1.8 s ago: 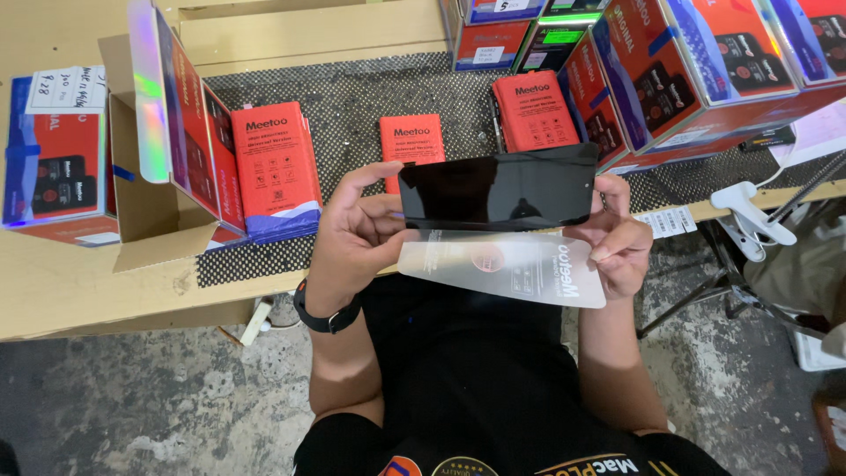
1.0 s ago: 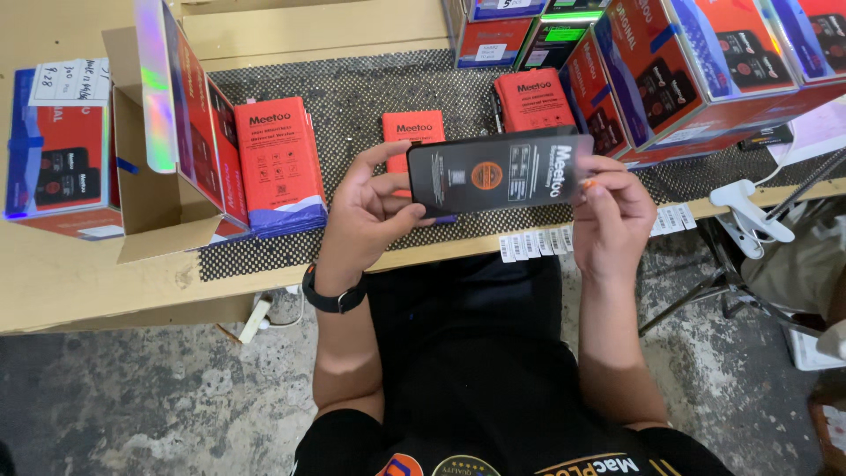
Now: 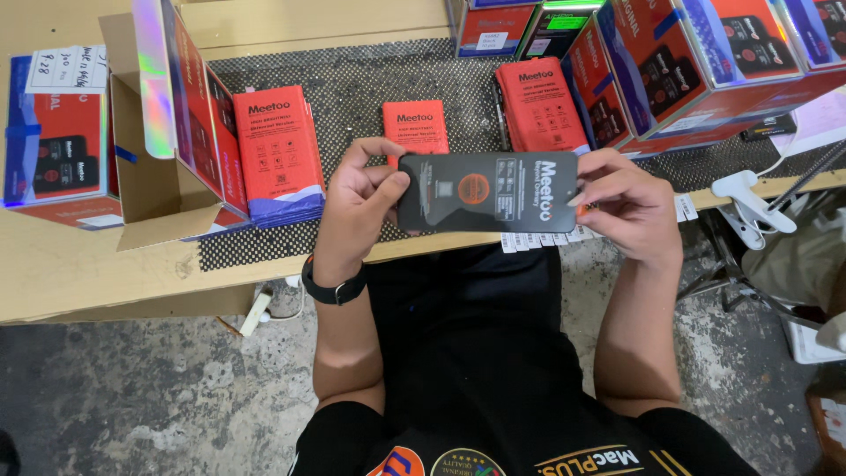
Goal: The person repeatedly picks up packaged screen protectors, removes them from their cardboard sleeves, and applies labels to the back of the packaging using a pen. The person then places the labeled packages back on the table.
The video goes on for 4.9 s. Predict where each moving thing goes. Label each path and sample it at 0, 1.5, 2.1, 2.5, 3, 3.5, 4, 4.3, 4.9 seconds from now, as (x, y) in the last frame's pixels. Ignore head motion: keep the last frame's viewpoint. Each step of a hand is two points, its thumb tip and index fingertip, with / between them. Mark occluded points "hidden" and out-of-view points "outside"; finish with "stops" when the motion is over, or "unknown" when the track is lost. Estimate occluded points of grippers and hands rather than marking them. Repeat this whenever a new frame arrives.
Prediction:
phone screen panel with copper back: (489, 189) (507, 201) (513, 197) (453, 78) (507, 92) (493, 96) (501, 98) (505, 103) (505, 105)
clear printed protective film: (492, 192) (520, 168) (518, 198) (453, 78) (507, 92) (493, 96) (501, 98) (505, 103) (505, 105)
left hand: (403, 182)/(401, 156) (436, 191)/(440, 179) (437, 189)/(438, 177) (445, 165)/(415, 146) (487, 197)/(454, 172) (475, 207)/(441, 185) (477, 206)/(443, 185) (479, 207)/(445, 187) (484, 210)/(449, 190)
right hand: (576, 222)/(581, 210) (615, 139)/(622, 147) (610, 219)/(617, 215) (564, 213)/(560, 181) (533, 160)/(514, 127) (537, 133)/(501, 137) (499, 177)/(494, 153) (515, 176)/(502, 169) (561, 136)/(517, 128)

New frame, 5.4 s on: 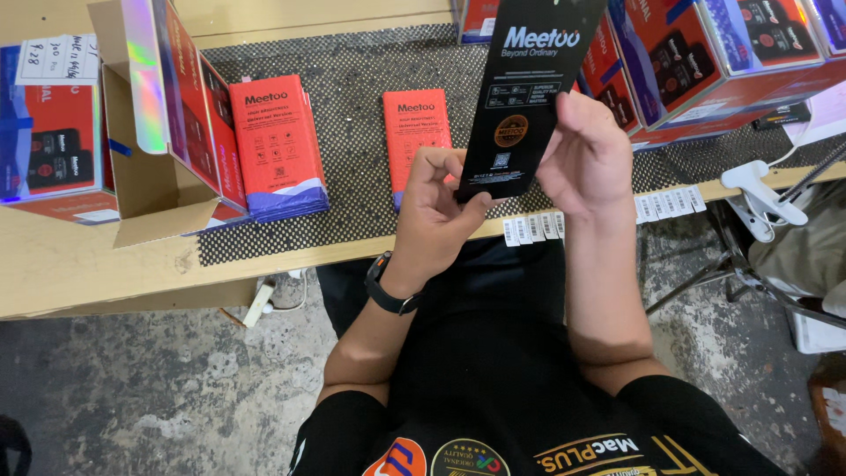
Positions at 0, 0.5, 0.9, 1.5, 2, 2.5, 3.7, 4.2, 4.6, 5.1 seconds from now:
phone screen panel with copper back: (524, 95) (504, 83) (465, 98) (430, 108) (453, 116) (448, 120) (457, 132) (472, 135) (484, 150) (426, 158)
clear printed protective film: (524, 95) (504, 83) hidden hidden hidden hidden hidden hidden hidden hidden
left hand: (490, 203)/(461, 185) (476, 188)/(443, 169) (485, 177)/(454, 110) (429, 187)/(417, 104) (455, 226)/(438, 126) (463, 231)/(432, 127) (476, 231)/(447, 139) (476, 230)/(460, 126) (486, 196)/(462, 143) (428, 160)/(438, 130)
right hand: (563, 108)/(529, 102) (509, 159)/(501, 127) (470, 189)/(477, 144) (534, 254)/(525, 228) (488, 256)/(483, 210) (508, 251)/(489, 201) (513, 237)/(488, 183) (529, 220)/(511, 166) (583, 175)/(527, 145) (595, 222)/(544, 213)

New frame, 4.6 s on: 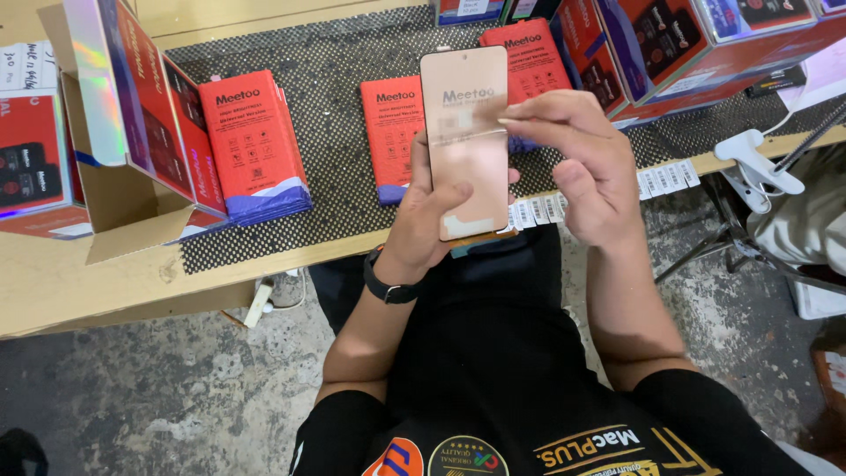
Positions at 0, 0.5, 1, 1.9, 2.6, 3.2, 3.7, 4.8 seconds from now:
phone screen panel with copper back: (467, 143) (407, 156) (391, 145) (440, 163) (441, 166) (433, 172) (382, 159) (391, 167)
black pen: (487, 96) (487, 96) (487, 96) (487, 96) (487, 96) (487, 96) (487, 96) (577, 122)
small white barcode label: (503, 216) (503, 216) (503, 216) (464, 176) (462, 173) (448, 181) (400, 169) (412, 173)
left hand: (472, 191)/(444, 136) (408, 158)/(417, 125) (393, 154)/(405, 117) (442, 159)/(457, 132) (452, 179)/(451, 132) (435, 163)/(453, 143) (376, 158)/(397, 123) (408, 188)/(395, 123)
right hand: (566, 169)/(508, 137) (585, 212)/(533, 205) (516, 273)/(501, 236) (458, 185)/(500, 181) (452, 180)/(505, 183) (478, 181)/(532, 158) (464, 190)/(479, 158) (539, 206)/(544, 180)

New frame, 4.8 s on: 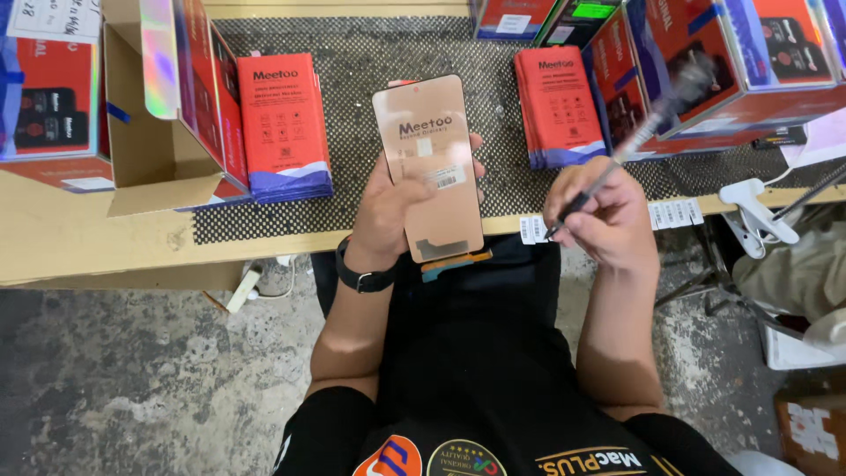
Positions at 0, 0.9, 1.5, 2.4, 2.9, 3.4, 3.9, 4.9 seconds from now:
phone screen panel with copper back: (430, 169) (487, 204) (489, 205) (491, 209) (494, 205) (440, 173) (412, 158) (556, 159)
black pen: (627, 151) (653, 253) (647, 247) (653, 250) (653, 231) (537, 111) (512, 104) (512, 104)
small white barcode label: (447, 178) (496, 217) (499, 215) (502, 219) (503, 216) (448, 183) (425, 165) hidden
left hand: (444, 192)/(440, 127) (494, 201)/(502, 161) (495, 205)/(502, 167) (500, 208)/(508, 170) (503, 203)/(510, 168) (397, 163)/(469, 130) (419, 181)/(414, 125) (472, 168)/(498, 136)
right hand: (565, 227)/(571, 203) (518, 236)/(536, 240) (519, 228)/(538, 233) (523, 236)/(543, 242) (536, 234)/(554, 236) (509, 155)/(538, 142) (489, 239)/(492, 248) (537, 218)/(551, 180)

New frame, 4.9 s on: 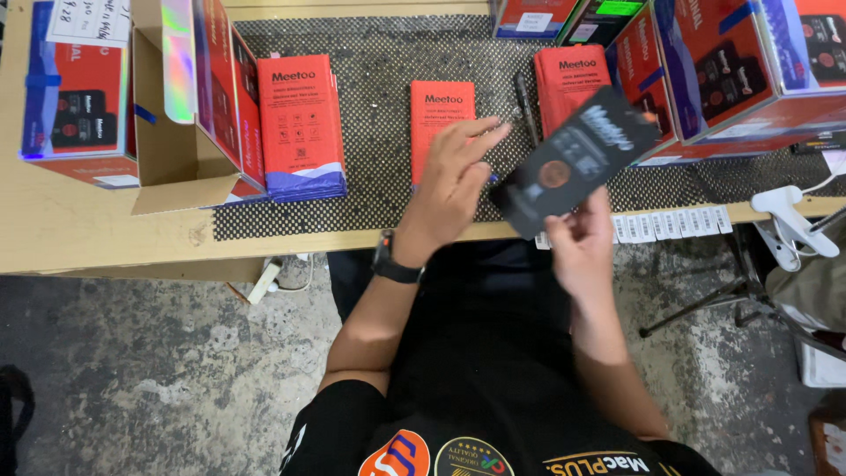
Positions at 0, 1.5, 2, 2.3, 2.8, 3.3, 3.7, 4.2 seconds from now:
phone screen panel with copper back: (574, 161) (650, 181) (558, 202) (521, 154) hidden hidden hidden hidden
clear printed protective film: (574, 161) (650, 181) (558, 202) hidden hidden hidden hidden hidden
red Meetoo sleeve: (442, 130) (492, 199) (498, 205) (514, 184) (581, 115) (593, 107) (597, 124) (575, 107)
left hand: (486, 171)/(513, 138) (544, 236)/(542, 153) (547, 248)/(532, 159) (571, 236)/(493, 108) (561, 189)/(560, 132) (557, 194)/(568, 150) (541, 187)/(545, 113) (573, 181)/(561, 119)
right hand: (553, 222)/(568, 183) (600, 221)/(663, 185) (546, 269)/(589, 205) (497, 266)/(504, 249) (618, 162)/(620, 146) (576, 206)/(602, 169) (573, 206)/(632, 161) (598, 178)/(600, 148)

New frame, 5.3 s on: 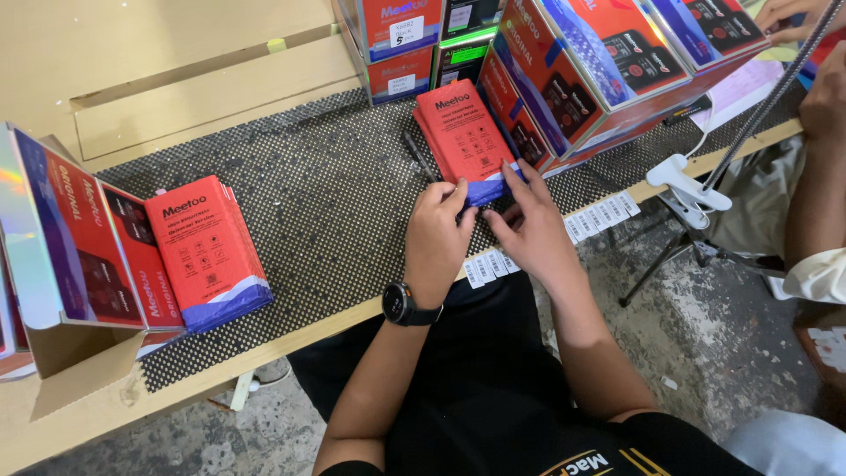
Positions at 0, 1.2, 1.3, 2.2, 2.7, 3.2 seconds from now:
red Meetoo sleeve: (206, 253) (206, 253) (206, 253) (411, 267) (441, 261) (457, 280)
left hand: (475, 218)/(467, 188) (365, 309)/(347, 279) (300, 321)/(269, 293) (364, 349)/(363, 334) (424, 323)/(390, 267) (436, 336)/(423, 299)
right hand: (490, 222)/(505, 171) (484, 246)/(475, 235) (469, 259)/(460, 260) (502, 253)/(492, 228) (523, 255)/(523, 251) (508, 305)/(500, 299)

